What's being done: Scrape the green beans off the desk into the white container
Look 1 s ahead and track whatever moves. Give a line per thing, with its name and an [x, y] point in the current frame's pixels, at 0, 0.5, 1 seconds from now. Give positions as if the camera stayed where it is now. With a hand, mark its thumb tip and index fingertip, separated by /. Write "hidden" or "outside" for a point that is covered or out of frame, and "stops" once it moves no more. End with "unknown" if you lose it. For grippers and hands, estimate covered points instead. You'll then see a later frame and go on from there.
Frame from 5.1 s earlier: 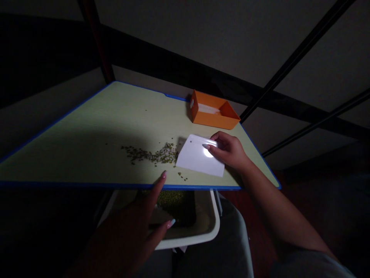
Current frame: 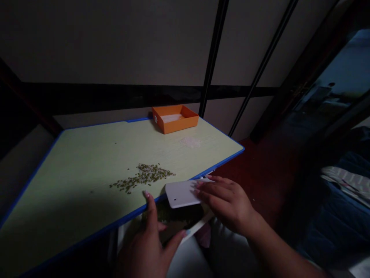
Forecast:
white plastic scraper: [186, 193] [184, 182] [184, 184]
right hand: [206, 201]/[196, 197] [198, 187]/[189, 185] [202, 189]/[191, 186]

